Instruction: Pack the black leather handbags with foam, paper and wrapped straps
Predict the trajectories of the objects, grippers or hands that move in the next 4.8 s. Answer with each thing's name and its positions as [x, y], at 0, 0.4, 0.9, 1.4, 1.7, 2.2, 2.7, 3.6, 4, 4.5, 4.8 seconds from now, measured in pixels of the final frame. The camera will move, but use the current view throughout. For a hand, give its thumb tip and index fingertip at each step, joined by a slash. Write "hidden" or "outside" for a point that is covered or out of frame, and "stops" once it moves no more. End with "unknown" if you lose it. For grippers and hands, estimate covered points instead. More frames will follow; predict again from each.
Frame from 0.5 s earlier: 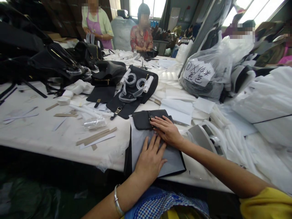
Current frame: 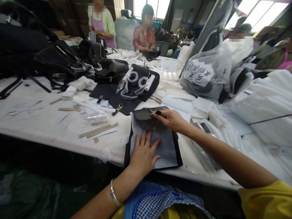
black leather handbag with gold clasp: [153, 137] [152, 139] [151, 139] [152, 140] [156, 141] [158, 142] stops
pale tissue paper sheet: [154, 144] [155, 147] [153, 148] [154, 149] stops
left hand: [161, 156]/[160, 139] [160, 157]/[160, 140] [160, 156]/[158, 140] [158, 153]/[155, 144] [151, 134]/[157, 124] [155, 123]/[156, 120] [158, 122]/[157, 121] [161, 133]/[160, 127] [163, 128]/[158, 126] [158, 133]/[157, 128] [159, 130]/[155, 128]
right hand: [154, 116]/[151, 116] [154, 125]/[151, 123] [157, 135]/[150, 130] [159, 136]/[151, 130] [160, 136]/[156, 128] [166, 130]/[178, 114] [168, 122]/[176, 113] [173, 125]/[176, 116] [174, 125]/[175, 117] [175, 124]/[174, 117] [177, 124]/[174, 118]

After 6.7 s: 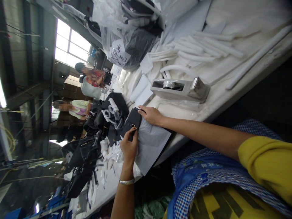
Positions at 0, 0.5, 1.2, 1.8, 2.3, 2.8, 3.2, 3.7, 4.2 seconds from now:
black leather handbag with gold clasp: [145, 137] [146, 137] [144, 137] [141, 139] [141, 141] [139, 139] [145, 139] [144, 137] [142, 136]
pale tissue paper sheet: [151, 144] [151, 144] [150, 141] [146, 144] [145, 146] [145, 144] [151, 143] [151, 144] [149, 142]
translucent white wrapping strip: hidden hidden hidden hidden hidden hidden [149, 111] [164, 142] [143, 133]
left hand: [136, 132]/[135, 129] [136, 136]/[127, 127] [156, 151]/[149, 141] [141, 146]/[134, 134] [137, 141]/[129, 131] [146, 145]/[138, 131] [154, 145]/[150, 133] [155, 145]/[151, 132] [156, 147]/[150, 133]
right hand: [139, 111]/[137, 107] [139, 104]/[138, 105] [153, 131]/[148, 116] [151, 139]/[141, 129] [144, 128]/[136, 121] [147, 107]/[153, 113] [144, 106]/[147, 108] [148, 116]/[144, 114] [146, 129]/[139, 128]

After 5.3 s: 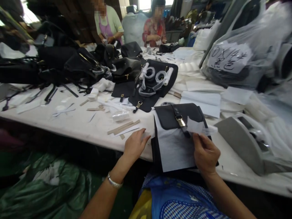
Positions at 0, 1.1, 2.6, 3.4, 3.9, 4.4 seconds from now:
black leather handbag with gold clasp: [180, 136] [180, 136] [180, 137] [180, 135] [185, 140] [189, 141]
pale tissue paper sheet: [177, 147] [177, 147] [183, 152] [189, 152] [208, 154] [214, 154]
translucent white wrapping strip: [200, 127] [225, 122] [201, 133] [207, 132] [219, 125] [224, 127]
clear plastic sleeve: [147, 135] [143, 136] [180, 139] [192, 145] [203, 150] [212, 154]
left hand: [148, 136]/[145, 130] [145, 135]/[142, 142] [177, 144]/[183, 140] [184, 146]/[190, 139] [196, 154]/[198, 146] [199, 155]/[199, 149]
right hand: [193, 135]/[194, 131] [206, 134]/[208, 131] [202, 146]/[199, 139] [214, 142]/[210, 131] [229, 144]/[228, 135] [232, 160]/[228, 152]

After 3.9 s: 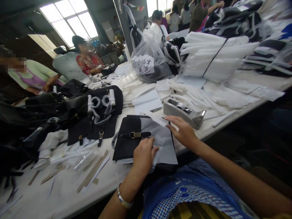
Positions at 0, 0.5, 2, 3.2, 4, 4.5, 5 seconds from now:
translucent white wrapping strip: [154, 117] [157, 118] [153, 125] [154, 127] stops
left hand: [156, 148]/[155, 140] [158, 147]/[156, 142] [161, 148]/[157, 141] [161, 135]/[161, 135] [158, 132]/[156, 135] [161, 133]/[163, 130] [153, 140]/[162, 133]
right hand: [167, 126]/[164, 120] [172, 137]/[167, 133] [163, 134]/[158, 136] [163, 148]/[157, 147] [166, 144]/[161, 138] [160, 139]/[159, 138] [163, 143]/[160, 145]

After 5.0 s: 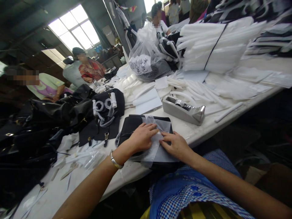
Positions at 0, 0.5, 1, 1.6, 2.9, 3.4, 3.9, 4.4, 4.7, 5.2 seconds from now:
left hand: [151, 139]/[160, 131] [153, 135]/[163, 132] [156, 136]/[160, 134] [151, 141]/[153, 141] [146, 147]/[146, 138] [145, 145]/[145, 137] [148, 147]/[150, 141] [149, 149]/[155, 139] [146, 150]/[155, 139] [145, 150]/[155, 140]
right hand: [161, 141]/[159, 143] [165, 142]/[163, 144] [166, 143]/[163, 141] [161, 141]/[156, 140] [148, 126]/[150, 126] [146, 125]/[147, 125] [146, 127]/[149, 125] [148, 124]/[150, 121] [179, 105]/[179, 103] [188, 103]/[188, 104]

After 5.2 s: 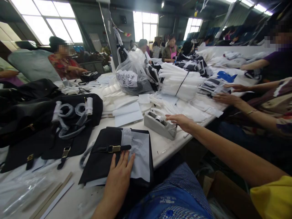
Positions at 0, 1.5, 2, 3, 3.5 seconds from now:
left hand: [122, 167]/[134, 154] [132, 164]/[134, 154] [132, 164]/[134, 153] [131, 165]/[134, 154] [129, 165]/[134, 154]
right hand: [167, 119]/[166, 120] [130, 142]/[130, 142] [126, 142]/[128, 140] [125, 128]/[130, 127] [131, 124]/[132, 125]

